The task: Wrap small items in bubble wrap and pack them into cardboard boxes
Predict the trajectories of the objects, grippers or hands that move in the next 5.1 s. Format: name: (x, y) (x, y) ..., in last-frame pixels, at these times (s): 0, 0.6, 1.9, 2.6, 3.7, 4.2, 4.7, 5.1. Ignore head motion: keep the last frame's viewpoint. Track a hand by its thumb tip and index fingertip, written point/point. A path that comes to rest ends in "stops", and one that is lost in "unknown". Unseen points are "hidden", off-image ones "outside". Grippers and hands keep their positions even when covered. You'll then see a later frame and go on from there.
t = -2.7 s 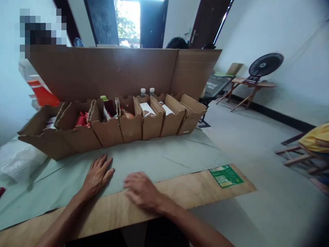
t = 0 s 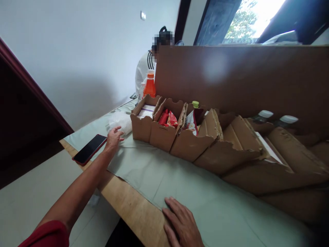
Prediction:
cardboard box with red snack packets: outside outside outside outside outside (260, 200) stops
bubble wrap sheet: hidden hidden (92, 165) (92, 165) (92, 165) (92, 165) (92, 165) (82, 172)
bubble wrap sheet: hidden hidden (127, 142) (126, 150) (126, 150) (126, 150) (126, 150) (120, 145)
left hand: (123, 132)/(122, 127) (122, 129)/(121, 124) (125, 152)/(127, 145) (151, 202)/(153, 191) (149, 199)/(151, 191) (137, 202)/(144, 197) (74, 176)/(74, 174) (74, 181)/(77, 183)
right hand: (169, 222)/(162, 210) (169, 220)/(162, 209) (166, 222)/(161, 209) outside outside unknown

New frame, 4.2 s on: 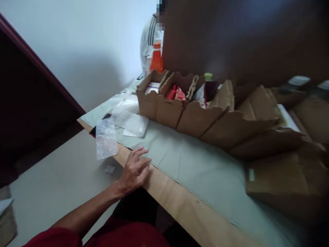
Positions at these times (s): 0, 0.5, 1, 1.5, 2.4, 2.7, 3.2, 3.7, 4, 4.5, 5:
cardboard box with red snack packets: (285, 187) (285, 187) (285, 187) (285, 187) (285, 187) outside outside outside stops
bubble wrap sheet: (106, 139) (106, 139) (99, 141) (130, 183) (250, 205) (250, 205) (250, 205) (225, 197) (198, 183) (195, 187) (210, 195)
left hand: (144, 163)/(150, 160) (93, 144)/(93, 144) (93, 147)/(96, 150) unknown

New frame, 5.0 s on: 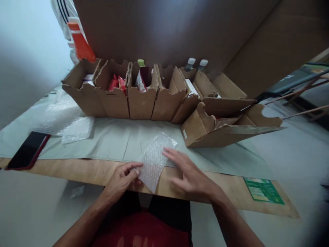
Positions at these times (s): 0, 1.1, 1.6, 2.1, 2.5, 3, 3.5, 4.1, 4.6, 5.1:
cardboard box with red snack packets: (226, 126) (226, 126) (226, 126) (226, 126) (226, 126) (231, 123) (222, 121) (232, 118) (238, 123) (222, 133)
bubble wrap sheet: (155, 159) (161, 157) (155, 155) (160, 175) (201, 178) outside (229, 120) (216, 129) (219, 129) (188, 141)
left hand: (142, 170)/(142, 161) (145, 174)/(153, 164) (145, 161)/(146, 153) (156, 177)/(158, 172) (188, 161)/(195, 146) (214, 142)/(221, 144) (205, 142)/(216, 141) (199, 140)/(222, 125) (200, 145)/(203, 121) (181, 160)/(177, 141)
right hand: (167, 172)/(158, 151) (162, 170)/(155, 166) (160, 167)/(156, 162) (166, 181)/(166, 162) (198, 178)/(195, 178) outside (232, 121)/(232, 121) (218, 132)/(219, 133) (298, 131)/(299, 128) (227, 159)/(230, 155)

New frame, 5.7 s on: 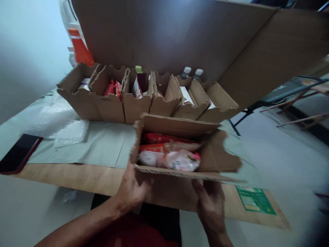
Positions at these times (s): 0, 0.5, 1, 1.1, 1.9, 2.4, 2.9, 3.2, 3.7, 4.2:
cardboard box with red snack packets: (182, 154) (203, 149) (244, 160) (245, 161) (247, 118) (244, 108) stops
cardboard box with white carton: (217, 103) (217, 103) (217, 103) (217, 103) (217, 103) (217, 103) (250, 152) (260, 181) (197, 143) (182, 130)
bubble wrap sheet: (151, 158) (176, 159) hidden hidden hidden hidden hidden hidden hidden hidden
right hand: (193, 171)/(197, 164) (240, 165)/(228, 149) (256, 191)/(249, 177) (223, 191)/(233, 180) (235, 133)/(239, 128) (224, 122)/(225, 108) (271, 191)/(263, 183) (303, 227)/(319, 216) (208, 164)/(207, 160) (188, 150)/(188, 146)

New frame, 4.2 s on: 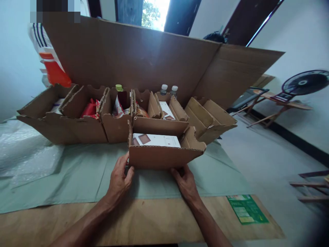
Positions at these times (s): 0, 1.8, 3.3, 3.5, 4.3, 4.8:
bubble wrap sheet: (37, 165) (37, 165) (100, 199) (103, 201) (104, 193) (109, 184)
left hand: (131, 167)/(133, 155) (106, 184)/(106, 167) (90, 187)/(94, 177) unknown

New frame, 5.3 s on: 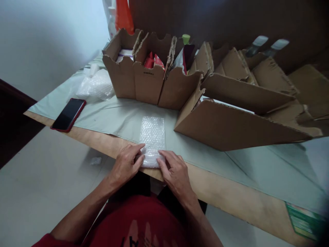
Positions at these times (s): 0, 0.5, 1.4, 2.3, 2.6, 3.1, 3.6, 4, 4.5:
cardboard box with white carton: (236, 117) (236, 117) (236, 117) (236, 117) (236, 117) (233, 121) (233, 119) (231, 123) (194, 150)
bubble wrap sheet: (152, 144) (153, 146) (155, 149) (162, 161) (209, 156) (291, 123) (284, 117) (282, 121) (245, 156)
left hand: (141, 155)/(145, 145) (142, 160)/(146, 150) (146, 149)/(146, 139) (160, 160)/(156, 152) (173, 128)/(170, 123) (181, 136)/(184, 121) (180, 137)/(184, 121) (192, 132)/(190, 110) (165, 163)/(155, 140)
right hand: (161, 159)/(157, 154) (159, 162)/(154, 159) (158, 162)/(156, 153) (172, 166)/(173, 157) (231, 166)/(226, 154) (312, 114)/(314, 120) outside (250, 146)/(259, 134) (219, 176)/(229, 162)

